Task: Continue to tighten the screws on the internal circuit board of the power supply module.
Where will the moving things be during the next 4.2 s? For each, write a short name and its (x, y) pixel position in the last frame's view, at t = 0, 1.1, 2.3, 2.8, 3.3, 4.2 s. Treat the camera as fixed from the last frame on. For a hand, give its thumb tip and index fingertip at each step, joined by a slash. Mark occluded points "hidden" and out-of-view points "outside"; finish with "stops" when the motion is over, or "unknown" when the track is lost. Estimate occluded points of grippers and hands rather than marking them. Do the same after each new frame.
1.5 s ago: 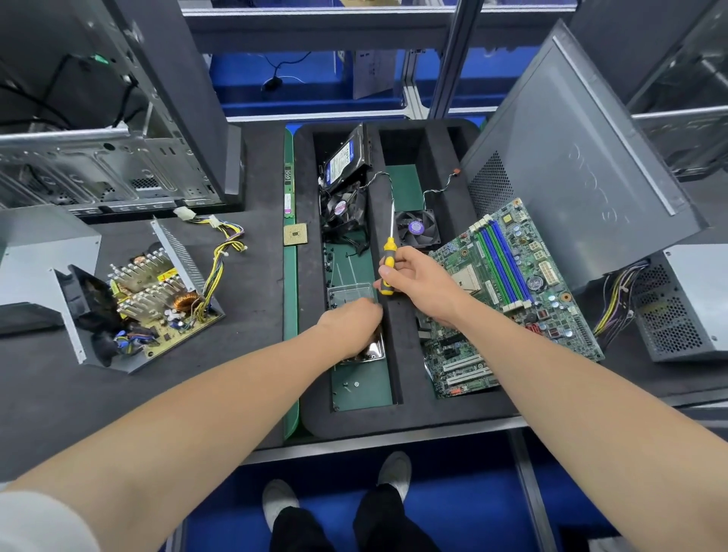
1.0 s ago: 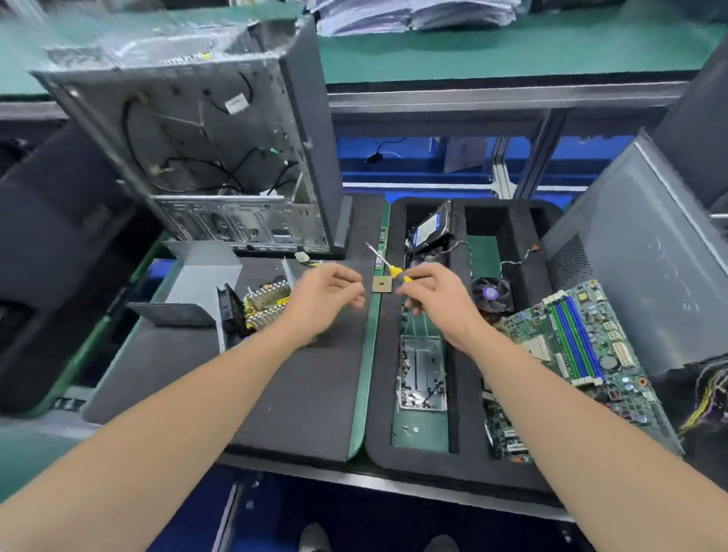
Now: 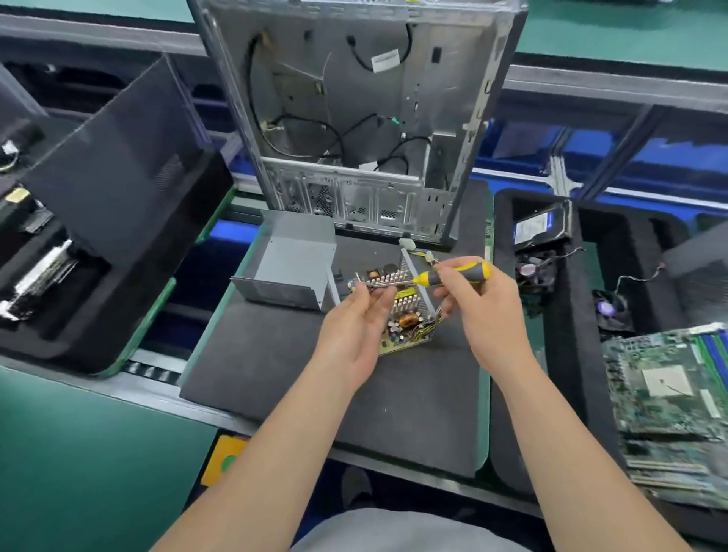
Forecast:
yellow and gray screwdriver: (428, 278) (461, 275) (535, 273) (555, 279) (546, 290) (513, 291)
small dark screw: (358, 280) hidden hidden (489, 286) (481, 306) (452, 311)
left hand: (365, 287)/(381, 288) (394, 309)/(394, 297) (467, 320)/(444, 312) (463, 323)/(459, 330) (425, 311)/(419, 312) (411, 302)/(400, 304)
right hand: (445, 271)/(438, 274) (480, 259)/(471, 270) (560, 261)/(549, 275) (581, 264)/(570, 278) (568, 270)/(566, 283) (534, 272)/(521, 284)

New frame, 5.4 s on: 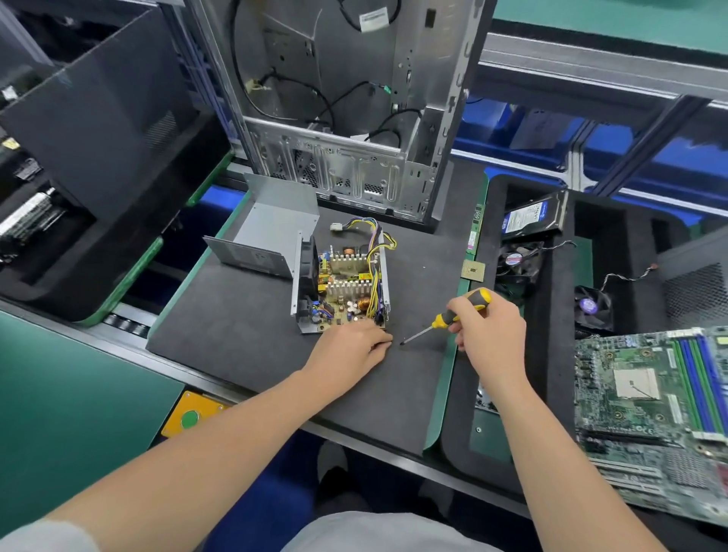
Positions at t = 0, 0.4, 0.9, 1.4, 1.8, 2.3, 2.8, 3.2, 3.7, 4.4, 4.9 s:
yellow and gray screwdriver: (444, 320) (450, 316) (441, 316) (438, 314) (435, 312) (434, 312) (433, 310) (434, 310) (430, 308) (430, 304) (412, 305)
small dark screw: (402, 343) (402, 336) (394, 335) (392, 335) (390, 332) (390, 332) (389, 331) (390, 331) (387, 330) (385, 323) hidden
left hand: (386, 342)/(389, 336) (392, 339)/(394, 339) (390, 337)/(391, 338) (386, 335)/(387, 337) (385, 334)/(386, 336) (385, 336)/(386, 338) (384, 334)/(386, 335) (382, 333)/(385, 336) (380, 332)/(382, 334) (368, 322)/(373, 324) (382, 310)/(375, 225)
right hand: (456, 308)/(454, 318) (465, 301)/(463, 313) (456, 303)/(452, 312) (452, 302)/(448, 312) (449, 299)/(445, 308) (448, 299)/(443, 309) (449, 296)/(442, 305) (449, 296)/(443, 305) (441, 284)/(446, 306) (445, 284)/(443, 299) (417, 288)/(422, 303)

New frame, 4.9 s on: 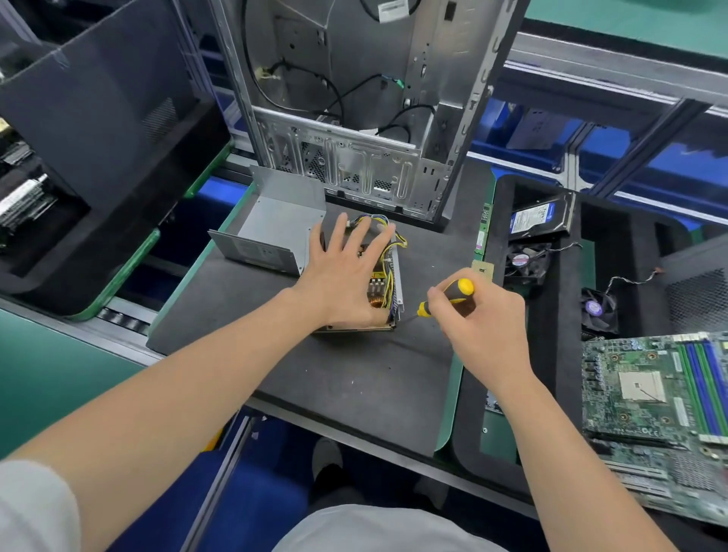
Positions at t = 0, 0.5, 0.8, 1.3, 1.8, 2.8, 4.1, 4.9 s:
yellow and gray screwdriver: (430, 306) (418, 308) (416, 306) (408, 304) (403, 299) (391, 291) (401, 285) (401, 286)
left hand: (395, 310)/(389, 223) (392, 295)/(392, 222) (392, 295)/(387, 230) (392, 296)/(383, 230) (392, 297)/(383, 232) (401, 313)/(397, 294) (398, 317)/(400, 299) (397, 319)/(395, 305)
right hand: (435, 289)/(440, 305) (410, 303)/(415, 309) (405, 303)/(410, 309) (397, 302)/(406, 309) (383, 302)/(389, 298) (395, 300)/(382, 296) (372, 278)/(402, 283) (375, 284)/(395, 287)

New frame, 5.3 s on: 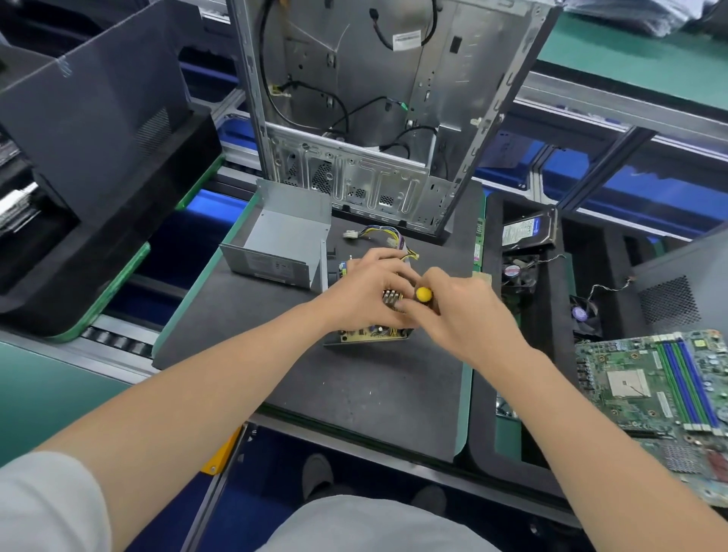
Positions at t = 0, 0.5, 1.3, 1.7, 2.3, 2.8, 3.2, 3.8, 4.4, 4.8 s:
yellow and gray screwdriver: (422, 295) (417, 304) (421, 298) (422, 298) (419, 294) (418, 294) (447, 276) (485, 328) (507, 362) (502, 362)
left hand: (413, 325)/(416, 310) (416, 327)/(419, 315) (417, 328)/(418, 314) (412, 330)/(413, 318) (415, 329)/(418, 318) (418, 327)/(417, 320) (409, 262)/(399, 275) (433, 287)/(436, 281) (408, 349)/(412, 283) (415, 345)/(415, 335)
right hand: (401, 302)/(432, 301) (423, 311)/(409, 305) (413, 306)/(415, 295) (400, 310)/(419, 300) (400, 298)/(417, 296) (408, 308)/(403, 293) (461, 242)/(467, 227) (438, 249)/(446, 280) (453, 320)/(477, 318) (457, 312)/(470, 312)

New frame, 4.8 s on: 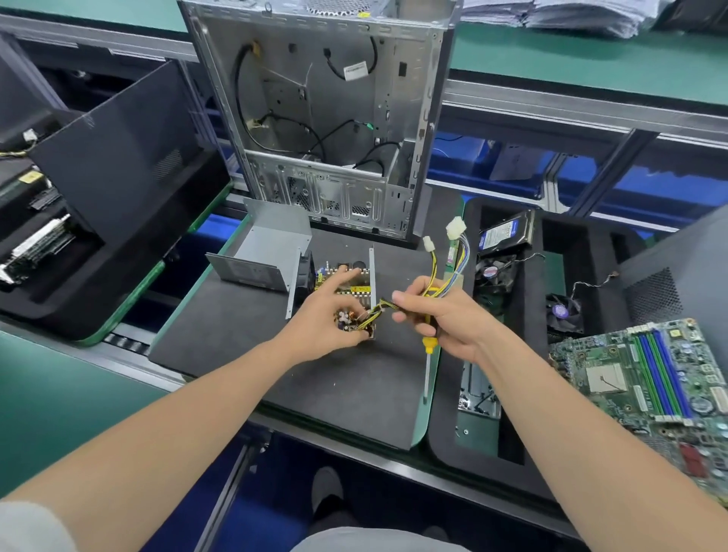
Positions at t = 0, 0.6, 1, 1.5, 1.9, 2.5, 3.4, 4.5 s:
yellow and gray screwdriver: (430, 343) (424, 321) (402, 332) stops
left hand: (370, 336)/(366, 325) (369, 315)/(366, 310) (369, 313)/(368, 308) (373, 319)/(369, 310) (373, 318)/(367, 314) (369, 322)/(358, 317) (373, 311)/(378, 255) (383, 318)/(379, 268)
right hand: (389, 298)/(410, 301) (430, 304)/(424, 288) (398, 309)/(409, 300) (432, 309)/(430, 295) (443, 320)/(459, 290) (400, 307)/(401, 305) (399, 289)/(413, 282) (379, 276)/(376, 268)

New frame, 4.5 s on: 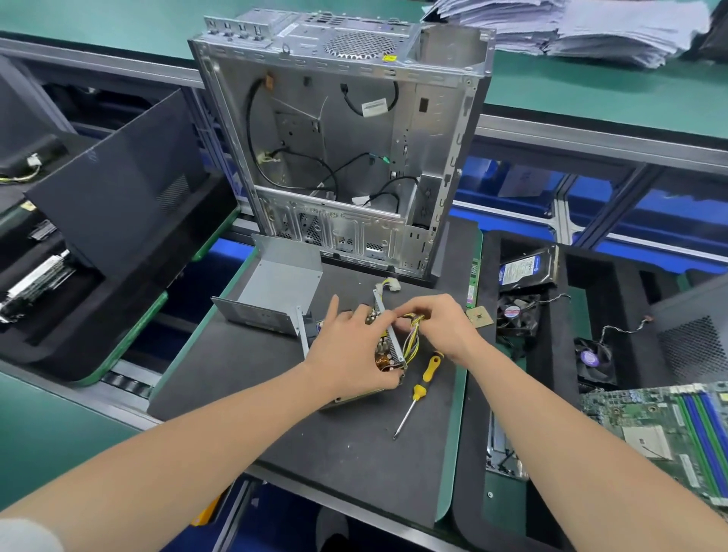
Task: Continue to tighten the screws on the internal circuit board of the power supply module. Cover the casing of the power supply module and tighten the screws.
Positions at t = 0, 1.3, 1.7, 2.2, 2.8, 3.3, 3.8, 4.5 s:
gray metal power supply cover: (273, 287) (273, 287) (273, 287) (273, 287) (288, 280) (261, 242) (331, 243) (370, 305)
square beige CPU chip: (479, 316) (486, 329) stops
left hand: (403, 375)/(397, 317) (413, 352)/(429, 330) (408, 313)/(400, 298) (398, 301)/(390, 305) (274, 302)/(256, 299) (212, 187)/(220, 200) (282, 246)/(292, 242) (345, 283)/(349, 295)
right hand: (396, 324)/(394, 315) (479, 343)/(492, 329) (458, 317)/(461, 310) (412, 322)/(410, 315) (359, 280)/(349, 273) (340, 256)/(337, 251) (375, 237)/(365, 244) (402, 323)/(404, 330)

